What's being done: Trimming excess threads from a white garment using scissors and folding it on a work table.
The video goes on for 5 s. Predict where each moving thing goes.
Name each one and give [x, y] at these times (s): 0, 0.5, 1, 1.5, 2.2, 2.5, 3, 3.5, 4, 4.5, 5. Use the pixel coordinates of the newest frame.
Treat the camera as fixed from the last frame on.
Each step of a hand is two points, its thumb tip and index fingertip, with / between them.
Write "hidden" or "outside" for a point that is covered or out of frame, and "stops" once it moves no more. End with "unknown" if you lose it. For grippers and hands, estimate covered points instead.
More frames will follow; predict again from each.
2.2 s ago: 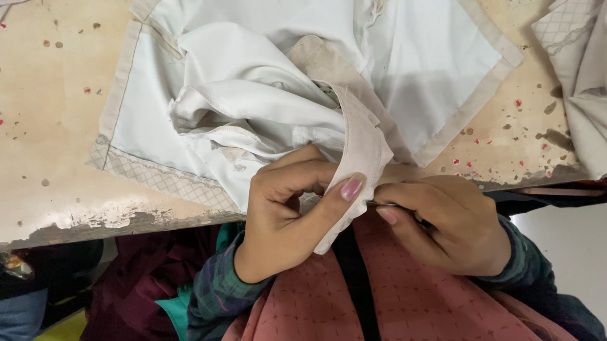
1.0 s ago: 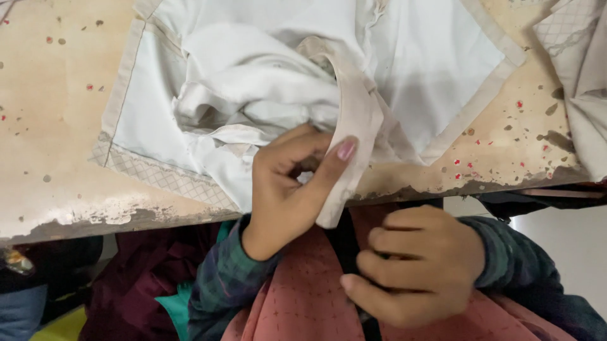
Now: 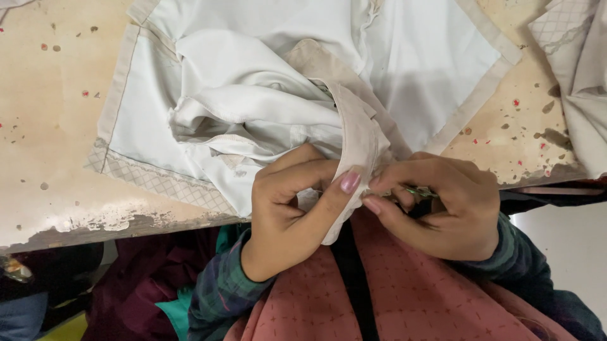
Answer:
green thread snips: [419, 192] [399, 194] [383, 211] [368, 227] [357, 222] [358, 222] [358, 222] [358, 228] [360, 221] stops
left hand: [353, 174]/[363, 176] [357, 174]/[365, 179] [349, 165]/[356, 179] [348, 158]/[358, 169] [347, 160]/[358, 169] [347, 161]/[355, 170] [349, 159]/[357, 174] [352, 163]/[361, 164] stops
right hand: [366, 190]/[381, 182] [387, 195]/[383, 199] [415, 239]/[392, 232] [365, 234]/[352, 226] [359, 230]/[356, 227] [358, 230]/[350, 223] [360, 229]/[351, 225] [370, 227]/[357, 223] [366, 227]/[359, 218] stops

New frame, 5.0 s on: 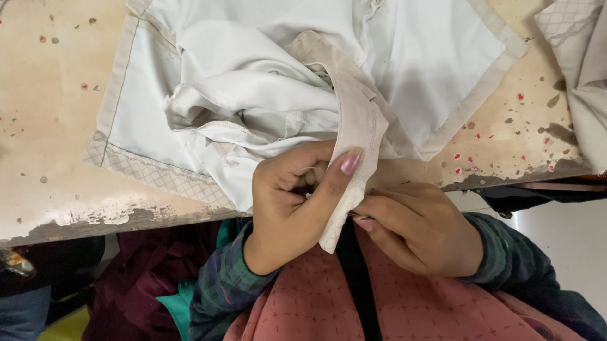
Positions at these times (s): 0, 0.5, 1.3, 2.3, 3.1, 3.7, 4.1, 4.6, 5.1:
green thread snips: [359, 215] [359, 216] [414, 225] [418, 218] [388, 218] [394, 196] [392, 190] [392, 190] [405, 196]
left hand: [352, 158]/[361, 160] [351, 160]/[363, 156] [353, 159]/[362, 157] [357, 158]/[363, 164] [362, 155]/[369, 166] [359, 163]/[367, 162] [359, 165]/[366, 162] [362, 167]/[364, 163] [367, 167]/[370, 161]
right hand: [366, 220]/[356, 212] [366, 222]/[355, 211] [374, 223]/[369, 210] [371, 217]/[375, 210] [383, 183]/[380, 206] [387, 199]/[363, 192] [384, 194]/[365, 189] [384, 196]/[363, 187] [386, 194]/[369, 188]

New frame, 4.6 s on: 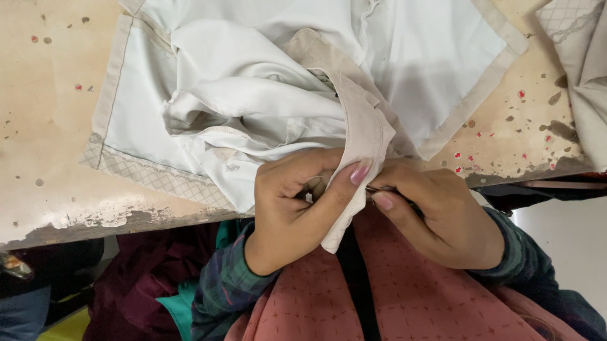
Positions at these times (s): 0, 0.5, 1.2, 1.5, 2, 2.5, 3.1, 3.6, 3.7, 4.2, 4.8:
green thread snips: [391, 191] [404, 198] [428, 184] [409, 195] [462, 145] [370, 216] [371, 210] [372, 210] [376, 208] [423, 185] [379, 220]
right hand: [383, 198]/[362, 188] [385, 196]/[368, 189] [384, 189]/[388, 176] [375, 191]/[382, 196] [435, 131]/[439, 134] [372, 222]/[362, 220] [372, 217]/[372, 219] [371, 216]/[371, 219] [374, 215]/[367, 220] [379, 189]/[384, 173] [390, 200]/[386, 206]

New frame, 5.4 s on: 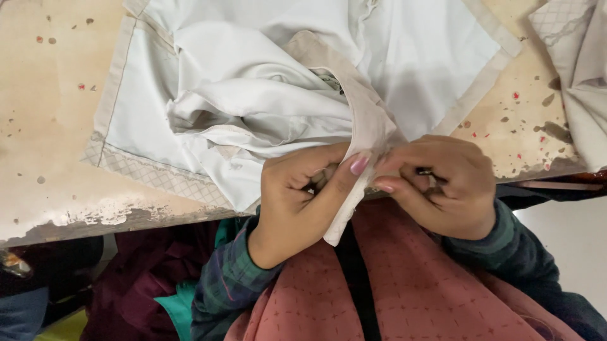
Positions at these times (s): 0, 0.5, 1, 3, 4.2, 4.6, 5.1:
white garment with embroidered trim: [299, 95] [293, 95] [296, 93] [281, 105] [289, 95] [281, 96] [298, 94]
green thread snips: [425, 173] [386, 205] [413, 173] hidden outside stops
left hand: [361, 160]/[368, 169] [366, 164]/[371, 155] [364, 162]/[372, 153] [124, 247]/[144, 242] [3, 89]/outside [105, 131]/[120, 172] unknown
right hand: [377, 177]/[384, 169] [385, 182]/[382, 197] [369, 182]/[376, 175] unknown

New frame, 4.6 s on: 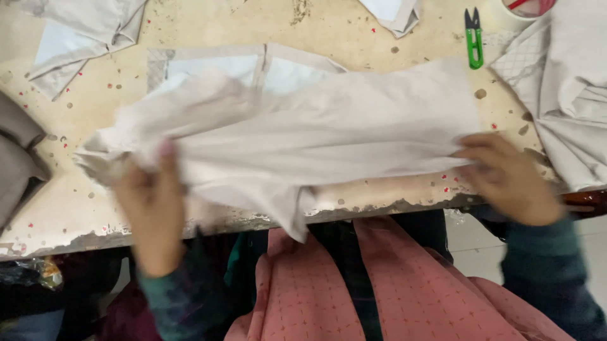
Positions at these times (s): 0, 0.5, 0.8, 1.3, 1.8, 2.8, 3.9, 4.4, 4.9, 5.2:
white garment with embroidered trim: [294, 128] [308, 127] [316, 126] [328, 125] [335, 132] [335, 131] [345, 142] [329, 123] [325, 125] [323, 122]

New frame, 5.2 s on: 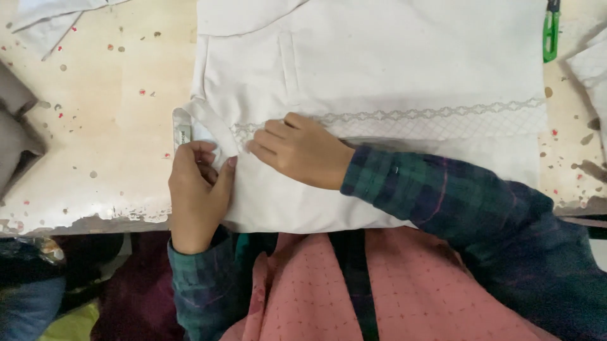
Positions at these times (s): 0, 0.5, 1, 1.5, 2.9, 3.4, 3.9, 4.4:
white garment with embroidered trim: [365, 109] [359, 111] [364, 114] [372, 117] [371, 118] [375, 131] [372, 124] [372, 125]
left hand: [230, 157]/[211, 149] [214, 148]/[214, 156] [223, 146]/[214, 162] [228, 146]/[219, 160] [229, 146]/[221, 159] [232, 167]/[225, 184] [233, 166]/[225, 178] [229, 163]/[213, 162]
right hand: [262, 148]/[256, 146] [260, 155]/[235, 145] [437, 142]/[407, 130] [553, 142]/[529, 119] [534, 130]/[545, 129] [551, 148]/[566, 144] [557, 147]/[538, 144] [549, 150]/[533, 144]

